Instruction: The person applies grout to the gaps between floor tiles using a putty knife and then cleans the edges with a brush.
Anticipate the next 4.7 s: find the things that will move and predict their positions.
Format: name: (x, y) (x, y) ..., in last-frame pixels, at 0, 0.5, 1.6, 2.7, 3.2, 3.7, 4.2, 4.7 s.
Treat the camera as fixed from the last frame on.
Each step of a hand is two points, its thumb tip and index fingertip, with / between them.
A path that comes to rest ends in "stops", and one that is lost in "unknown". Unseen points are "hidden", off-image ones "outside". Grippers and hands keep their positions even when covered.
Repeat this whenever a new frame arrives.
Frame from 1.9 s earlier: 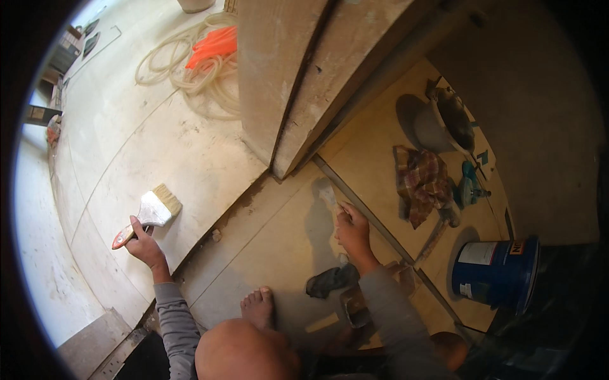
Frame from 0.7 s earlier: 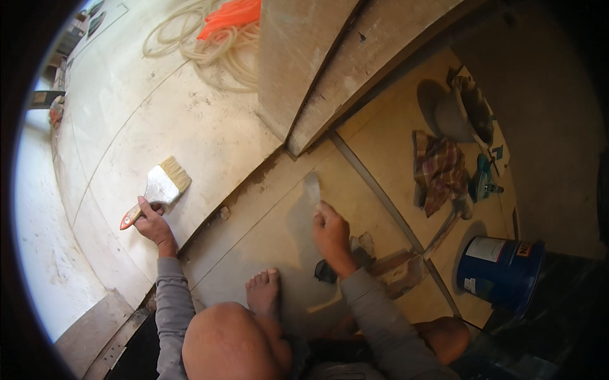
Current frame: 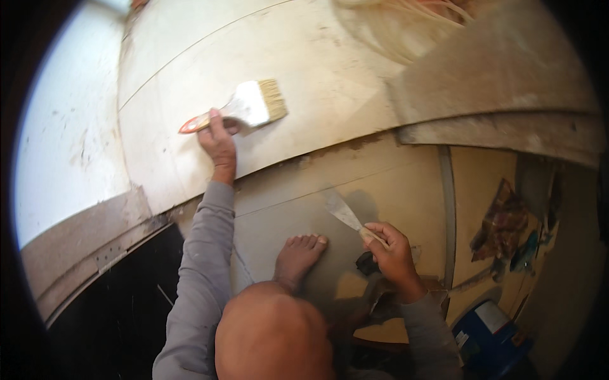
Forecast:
wide paintbrush with orange-tipped handle: (243, 107) (124, 208) (152, 236) (214, 214) (281, 216) (288, 181) (317, 184) (369, 188)
narrow putty knife with wooden handle: (354, 222) (254, 235) (376, 190) (415, 199) (426, 203) (440, 213) (447, 219) (456, 224)
left hand: (213, 111)/(221, 113) (99, 221)/(107, 206) (135, 260)/(136, 246) (219, 223)/(214, 213) (278, 223)/(274, 211) (290, 193)/(285, 184) (316, 197)/(313, 186) (362, 195)/(365, 190)
right hand: (366, 238)/(366, 230) (272, 247)/(264, 234) (397, 202)/(389, 191) (427, 217)/(428, 202) (436, 224)/(439, 211) (447, 231)/(452, 216) (452, 240)/(457, 226) (459, 248)/(464, 233)

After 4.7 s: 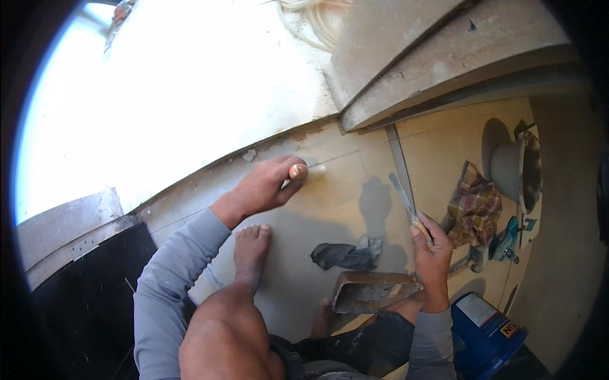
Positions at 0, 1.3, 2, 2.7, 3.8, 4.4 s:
wide paintbrush with orange-tipped handle: (304, 171) (333, 145) (192, 180) (169, 195) (156, 214) (148, 220)
narrow putty knife with wooden handle: (409, 206) (416, 213) (378, 168) (369, 169) (288, 204) (248, 204)
left hand: (299, 179)/(300, 173) (327, 155)/(327, 146) (173, 195)/(167, 185) (154, 214)/(135, 201) (144, 231)/(138, 225) (142, 233)/(136, 227)
right hand: (415, 231)/(420, 215) (423, 236)/(425, 223) (381, 180)/(379, 176) (368, 182)/(372, 176) (292, 221)/(298, 212) (264, 213)/(257, 205)

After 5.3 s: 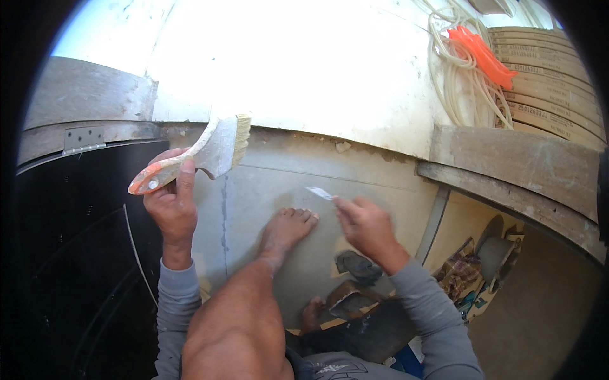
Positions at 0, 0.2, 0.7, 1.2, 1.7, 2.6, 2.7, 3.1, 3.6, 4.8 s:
wide paintbrush with orange-tipped handle: (207, 152) (199, 153) (199, 153) (302, 175) (373, 166) (442, 200) (443, 200) (440, 215) (330, 53) (359, 94)
narrow putty knife with wooden handle: (326, 196) (278, 183) (320, 183) (406, 221) (429, 267) (425, 314) (428, 325) (419, 333) (405, 326) (349, 301)
left hand: (189, 164)/(180, 152) (186, 166)/(177, 153) (189, 165)/(181, 154) (294, 183)/(291, 175) (355, 174)/(359, 164) (422, 191)/(431, 191) (419, 184)/(427, 184) (422, 206)/(428, 207) (298, 35)/(298, 42) (343, 281)/(339, 276)
right hand: (341, 213)/(339, 203) (293, 199)/(291, 188) (338, 199)/(333, 188) (415, 233)/(415, 221) (428, 267)/(431, 259) (420, 334)/(426, 328) (419, 345)/(425, 339) (412, 348)/(418, 341) (406, 341)/(405, 336) (344, 314)/(344, 307)

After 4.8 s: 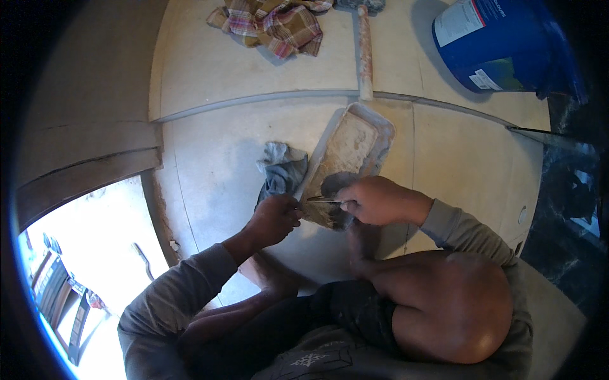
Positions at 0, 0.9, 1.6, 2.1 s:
narrow putty knife with wooden handle: (328, 200) (330, 207) (378, 184) (414, 156)
flat dark scraper blade: (314, 211) (317, 216) (290, 173) hidden
left hand: (299, 213)/(298, 212) (298, 212)/(299, 212) (295, 195)/(276, 173) (336, 202)/(335, 191)
right hand: (350, 207)/(343, 202) (353, 211)/(344, 207) (405, 189)/(392, 186) (431, 185)/(408, 151)

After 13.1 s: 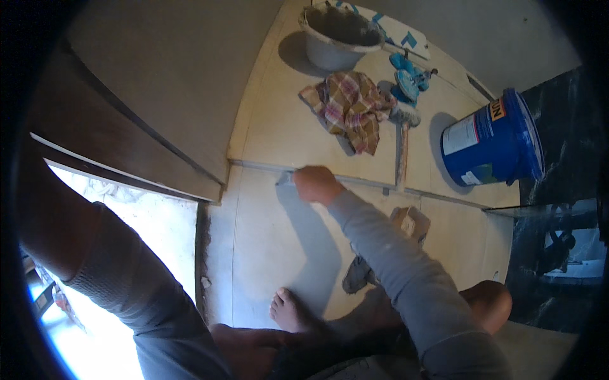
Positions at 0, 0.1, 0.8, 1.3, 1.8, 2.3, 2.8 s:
narrow putty knife with wooden handle: (288, 180) (305, 181) (358, 210) (335, 214) (326, 187) (281, 200) (252, 192)
right hand: (304, 185)/(301, 184) (322, 184)/(322, 183) (363, 220)/(358, 214) (340, 213)/(329, 203) (317, 213)/(318, 192) (413, 222)/(410, 205) (512, 212)/(511, 199)

